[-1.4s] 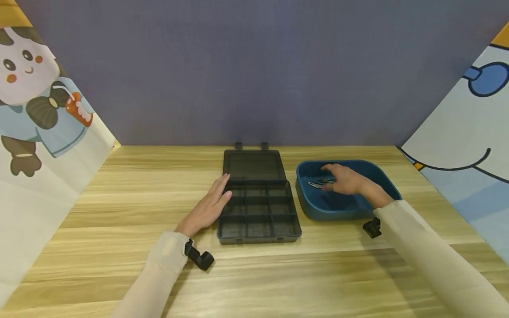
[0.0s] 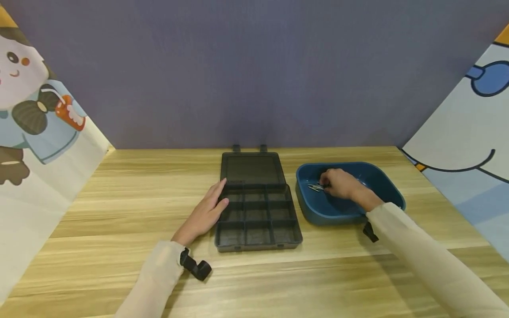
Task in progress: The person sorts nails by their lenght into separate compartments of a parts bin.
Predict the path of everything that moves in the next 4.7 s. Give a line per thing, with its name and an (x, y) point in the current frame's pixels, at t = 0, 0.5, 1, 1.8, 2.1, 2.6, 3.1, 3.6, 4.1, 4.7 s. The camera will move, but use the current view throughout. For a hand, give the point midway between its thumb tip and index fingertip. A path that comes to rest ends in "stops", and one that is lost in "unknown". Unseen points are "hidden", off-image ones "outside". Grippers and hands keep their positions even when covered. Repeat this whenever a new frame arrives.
long silver nail: hidden hidden hidden hidden hidden (318, 184) (333, 181) (330, 182) (323, 184) hidden
right hand: (326, 189) (327, 191) (328, 190) (324, 190) (324, 191) (328, 187) (340, 183) (338, 186) (332, 187) (311, 193)

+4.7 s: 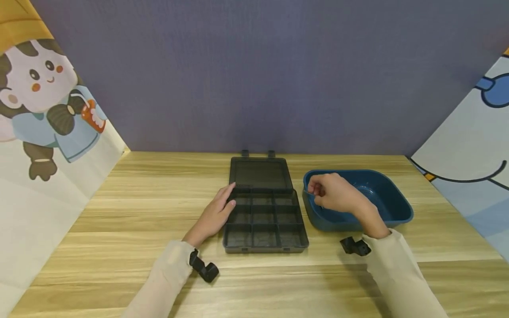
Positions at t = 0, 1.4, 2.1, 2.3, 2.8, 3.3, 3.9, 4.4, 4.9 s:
long silver nail: hidden (276, 209) (260, 230) (260, 232) (265, 242) stops
right hand: (317, 197) (283, 214) (266, 234) (266, 234) (277, 224) (303, 209) (320, 196) (331, 198) (331, 200)

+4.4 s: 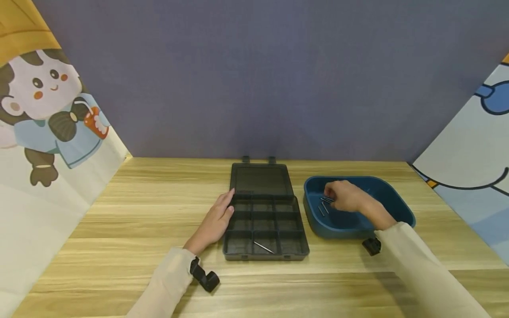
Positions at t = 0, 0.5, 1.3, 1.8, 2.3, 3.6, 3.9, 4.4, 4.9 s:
long silver nail: hidden hidden hidden (325, 201) (327, 202) (322, 199) (318, 198) (306, 202) (298, 206)
right hand: (331, 203) (331, 205) (332, 201) (333, 203) (333, 206) (329, 202) (324, 202) (312, 205) (303, 210)

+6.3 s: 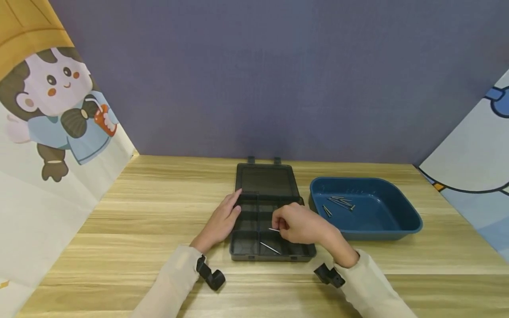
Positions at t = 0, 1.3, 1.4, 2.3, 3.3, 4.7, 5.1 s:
long silver nail: (275, 230) (268, 244) stops
right hand: (281, 233) (273, 238) (273, 237) (283, 229) (312, 214) (336, 201) (339, 201)

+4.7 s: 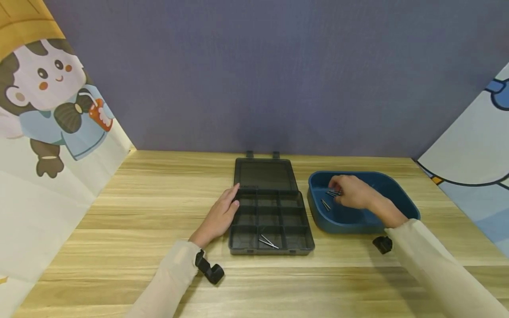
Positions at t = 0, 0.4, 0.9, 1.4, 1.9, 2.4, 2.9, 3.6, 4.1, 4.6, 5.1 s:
right hand: (335, 196) (337, 196) (339, 198) (338, 200) (340, 202) (339, 201) (345, 200) (348, 201) (347, 203) (344, 200) (338, 201)

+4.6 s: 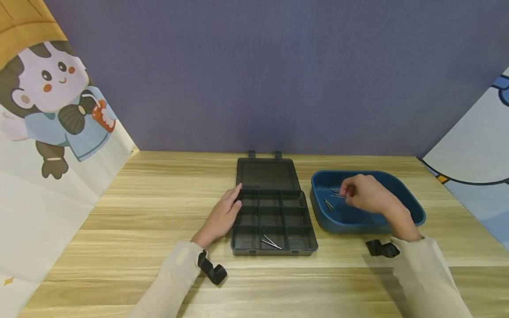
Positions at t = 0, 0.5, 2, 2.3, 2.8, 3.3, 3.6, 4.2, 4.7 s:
long silver nail: (338, 196) (334, 197) (295, 212) (287, 215) (279, 219) (272, 227) (271, 228) (271, 235) (274, 239)
right hand: (348, 200) (341, 201) (303, 216) (295, 219) (285, 223) (278, 232) (277, 233) (272, 234) (273, 231)

